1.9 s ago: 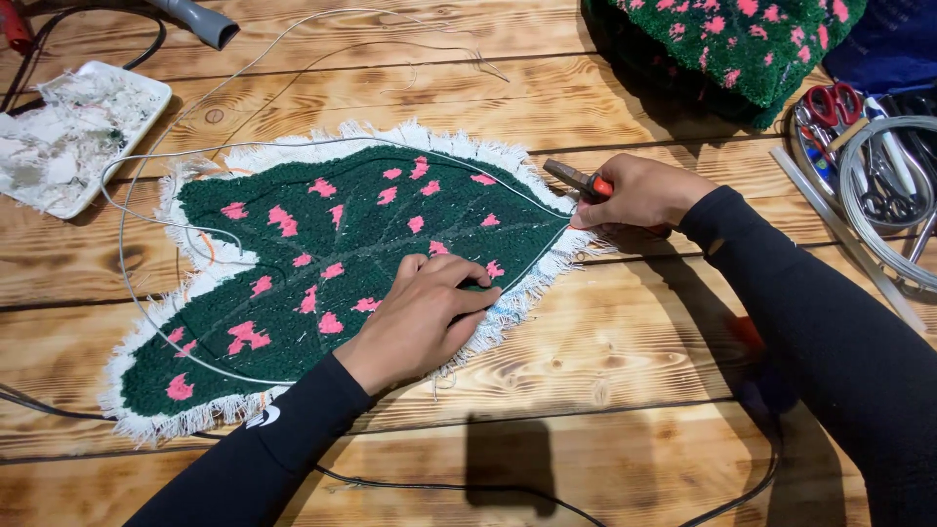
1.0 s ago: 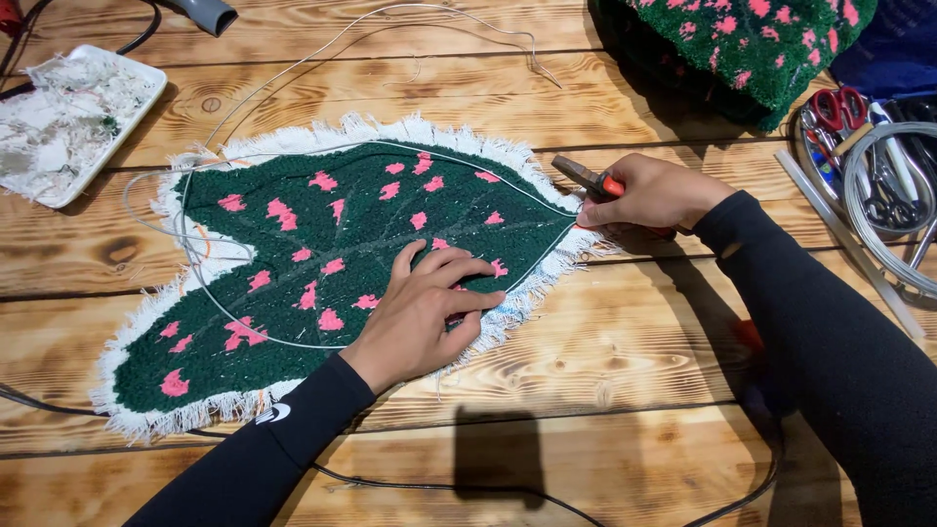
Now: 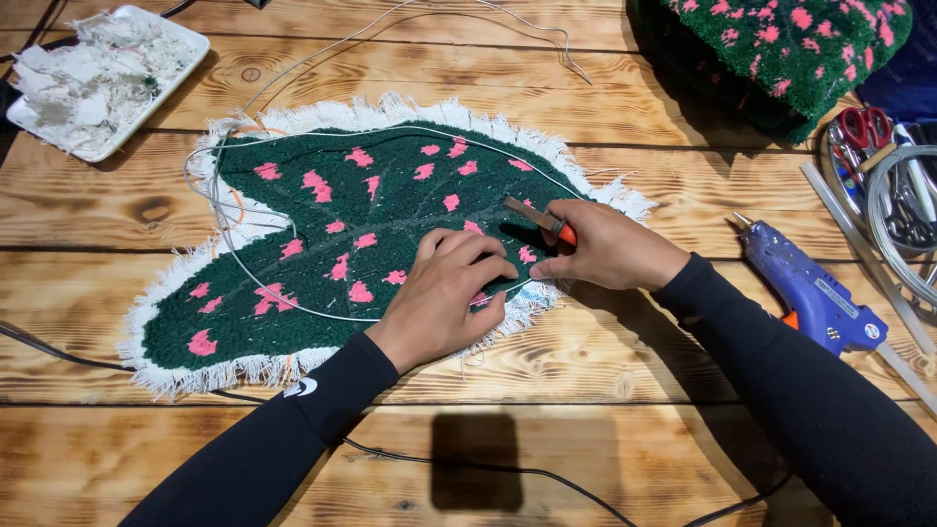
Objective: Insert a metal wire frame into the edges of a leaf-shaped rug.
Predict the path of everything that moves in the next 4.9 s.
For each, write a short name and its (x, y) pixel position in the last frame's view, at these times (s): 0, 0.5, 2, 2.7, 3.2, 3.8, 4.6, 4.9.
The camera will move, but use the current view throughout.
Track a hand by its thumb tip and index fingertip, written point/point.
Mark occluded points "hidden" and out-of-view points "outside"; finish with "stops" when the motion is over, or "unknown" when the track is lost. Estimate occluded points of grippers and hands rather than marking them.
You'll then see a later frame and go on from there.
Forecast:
left hand: (502, 302)/(509, 280) (498, 298)/(488, 294) (505, 289)/(485, 290) (510, 294)/(486, 290) (487, 310)/(490, 300) (471, 329)/(476, 321) (471, 317)/(487, 303) (475, 309)/(490, 300)
right hand: (532, 280)/(559, 244) (525, 283)/(562, 242) (522, 289)/(563, 240) (520, 283)/(564, 243) (520, 285)/(562, 240) (516, 294)/(558, 242) stops

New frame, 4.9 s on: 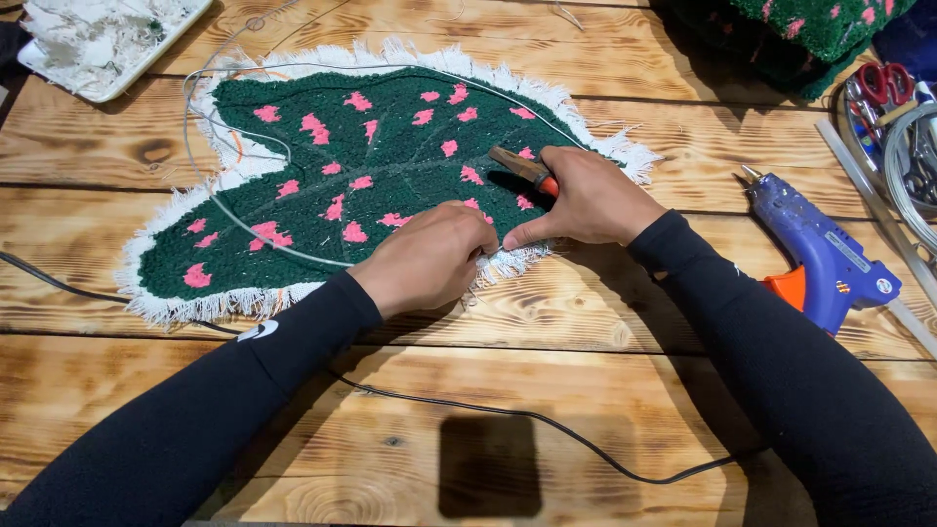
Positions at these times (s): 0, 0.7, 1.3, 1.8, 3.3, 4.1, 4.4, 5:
left hand: (471, 259)/(488, 251) (470, 254)/(486, 245) (469, 263)/(470, 257) (466, 253)/(469, 255) (471, 258)/(474, 254) (455, 256)/(453, 251) (456, 250)/(449, 254) (474, 250)/(459, 257)
right hand: (510, 253)/(557, 193) (511, 251)/(559, 194) (511, 241)/(557, 196) (512, 244)/(560, 195) (537, 200)/(562, 185) (489, 257)/(496, 247) (484, 255)/(492, 241) (486, 253)/(496, 239)

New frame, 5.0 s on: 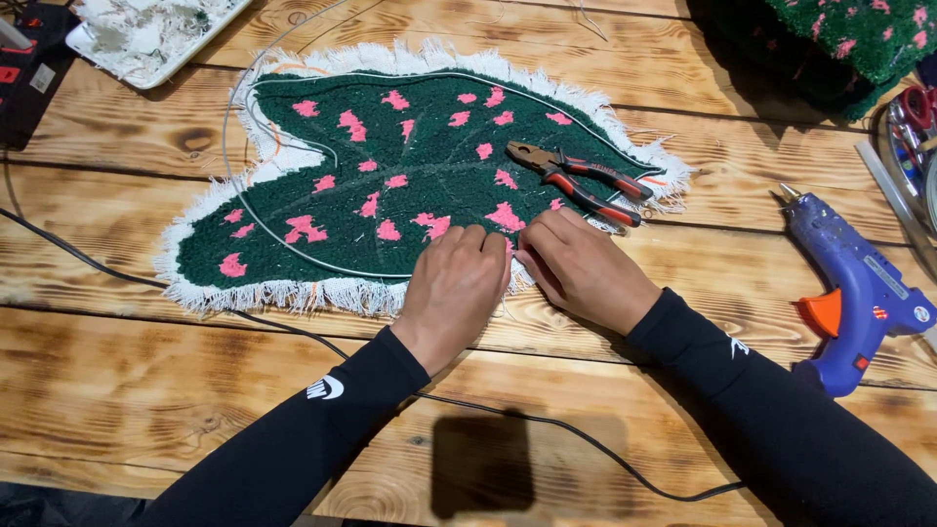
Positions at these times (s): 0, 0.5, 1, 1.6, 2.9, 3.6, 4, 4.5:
left hand: (505, 257)/(490, 263) (501, 259)/(484, 265) (457, 301)/(472, 274) (465, 298)/(482, 271) (470, 284)/(481, 280) (455, 283)/(487, 270) (443, 291)/(478, 268) (437, 279)/(481, 272)

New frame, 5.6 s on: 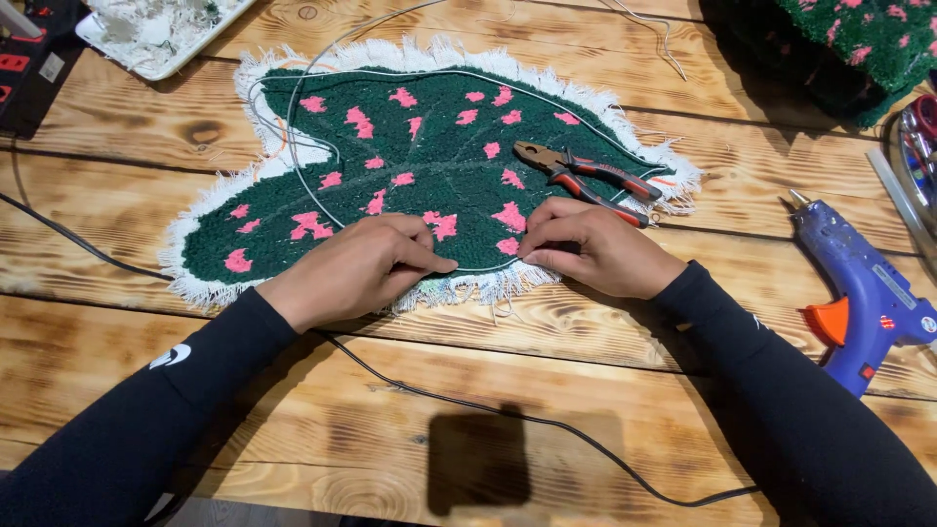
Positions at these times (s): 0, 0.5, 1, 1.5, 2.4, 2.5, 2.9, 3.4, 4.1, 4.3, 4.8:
left hand: (426, 279)/(451, 268) (414, 284)/(446, 267) (419, 281)/(432, 263) (452, 280)/(444, 271) (410, 281)/(418, 263) (394, 284)/(411, 261) (371, 278)/(386, 260) (434, 274)/(425, 267) (440, 276)/(421, 275) (440, 276)/(420, 276) (404, 290)/(407, 274)
right hand: (533, 264)/(521, 255) (531, 267)/(525, 254) (475, 283)/(469, 269) (479, 280)/(474, 271) (478, 279)/(473, 271) (480, 280)/(463, 268) (484, 281)/(461, 271) (484, 280)/(460, 272) (481, 280)/(459, 272) stops

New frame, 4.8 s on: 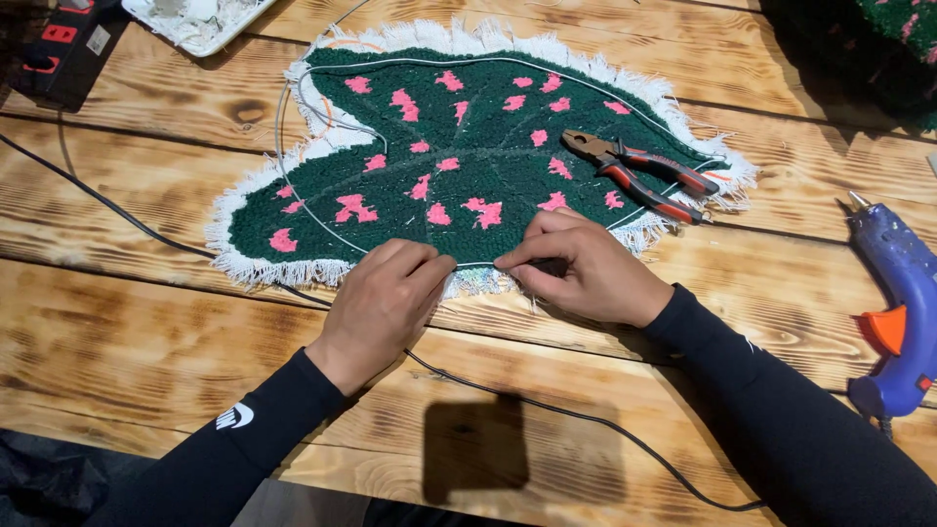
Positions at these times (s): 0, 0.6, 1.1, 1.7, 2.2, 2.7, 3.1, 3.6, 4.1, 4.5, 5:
left hand: (445, 282)/(449, 265) (449, 276)/(444, 268) (459, 272)/(435, 279) (421, 277)/(419, 265) (406, 293)/(416, 269) (398, 289)/(406, 283) (395, 288)/(403, 282) (392, 283)/(412, 270) (402, 281)/(416, 265) (397, 284)/(419, 270) (395, 287)/(423, 267)
right hand: (516, 278)/(501, 268) (479, 273)/(499, 263) (476, 271)/(504, 265) (476, 274)/(500, 267) (469, 278)/(458, 266) (470, 287)/(460, 278) (477, 290)/(468, 272) (494, 285)/(493, 273) (503, 278)/(506, 267) stops

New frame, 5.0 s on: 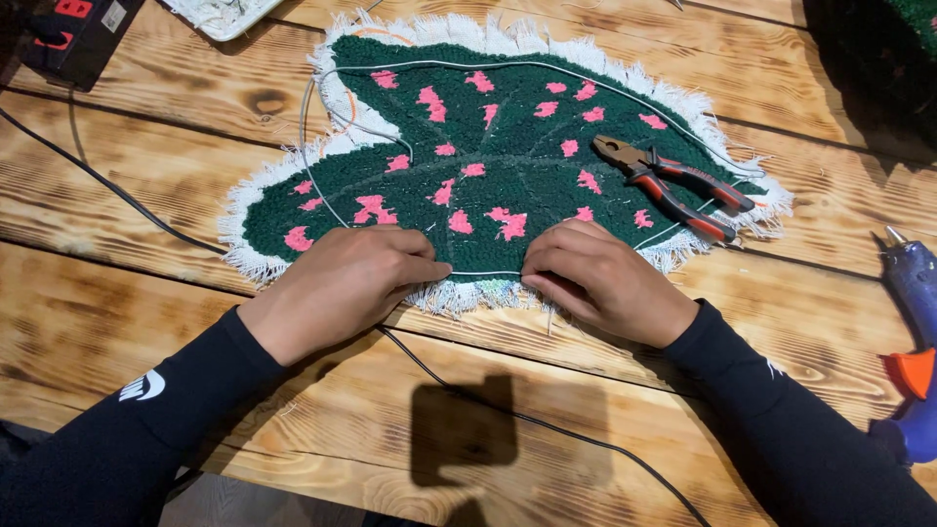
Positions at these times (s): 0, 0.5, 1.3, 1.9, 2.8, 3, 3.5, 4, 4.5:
right hand: (528, 288)/(533, 278) (526, 290)/(527, 279) (553, 299)/(547, 262) (581, 285)/(582, 262) (595, 277)/(598, 260) (564, 289)/(569, 273) (543, 293)/(546, 275) (583, 280)/(590, 271) (584, 276)/(586, 262)

